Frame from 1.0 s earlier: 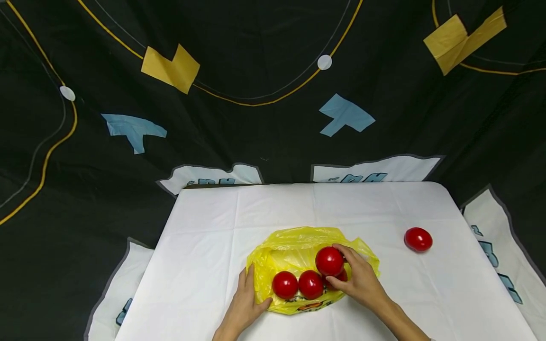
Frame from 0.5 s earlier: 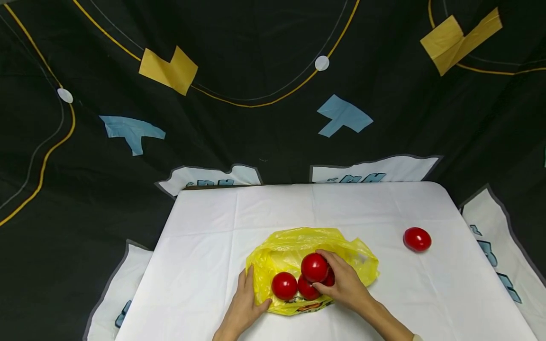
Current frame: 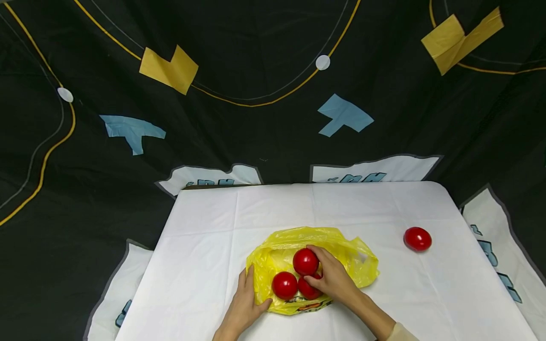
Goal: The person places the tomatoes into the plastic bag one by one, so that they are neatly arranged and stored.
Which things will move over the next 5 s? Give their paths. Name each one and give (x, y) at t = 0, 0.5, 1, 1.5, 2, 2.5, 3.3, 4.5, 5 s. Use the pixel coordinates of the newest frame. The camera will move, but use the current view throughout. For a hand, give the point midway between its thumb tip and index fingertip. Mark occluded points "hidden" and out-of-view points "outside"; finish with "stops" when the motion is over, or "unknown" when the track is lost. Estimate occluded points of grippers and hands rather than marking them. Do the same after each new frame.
right hand: (299, 260) (296, 258) (293, 257) (291, 258) (289, 260) (289, 260) (294, 261) (335, 257) (354, 258)

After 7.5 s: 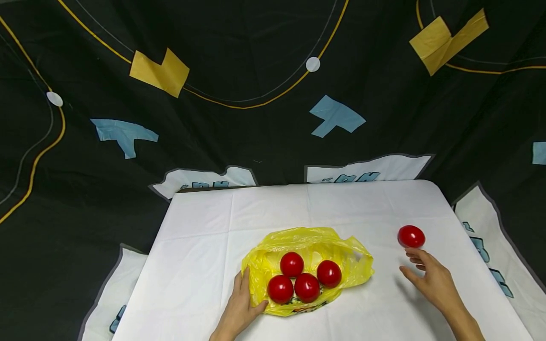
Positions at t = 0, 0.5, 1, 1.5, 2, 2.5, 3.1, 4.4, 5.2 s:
right hand: (394, 258) (398, 255) (401, 253) (403, 253) (404, 252) (406, 253) (408, 252) (413, 248) (412, 245)

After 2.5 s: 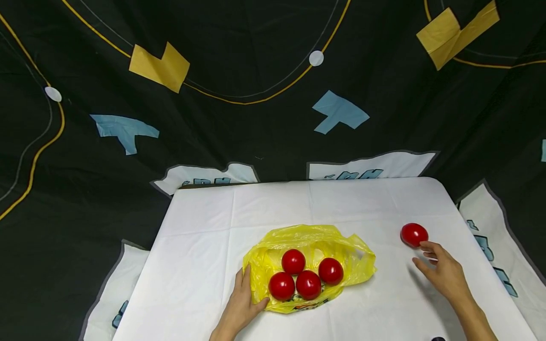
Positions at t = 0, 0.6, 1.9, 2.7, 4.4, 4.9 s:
right hand: (408, 251) (410, 250) (416, 246) (415, 244) (410, 235) (410, 235)

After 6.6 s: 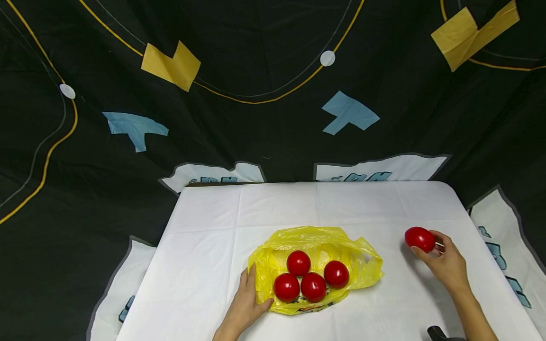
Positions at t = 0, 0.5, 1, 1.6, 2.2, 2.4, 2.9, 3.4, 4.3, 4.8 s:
red tomato: (420, 240) (414, 238) (402, 241) (378, 247) (358, 253) (350, 256) (340, 258) (328, 261) (322, 256) (320, 254)
right hand: (415, 239) (407, 238) (396, 238) (371, 245) (350, 251) (342, 253) (332, 257) (321, 259) (313, 255) (313, 253)

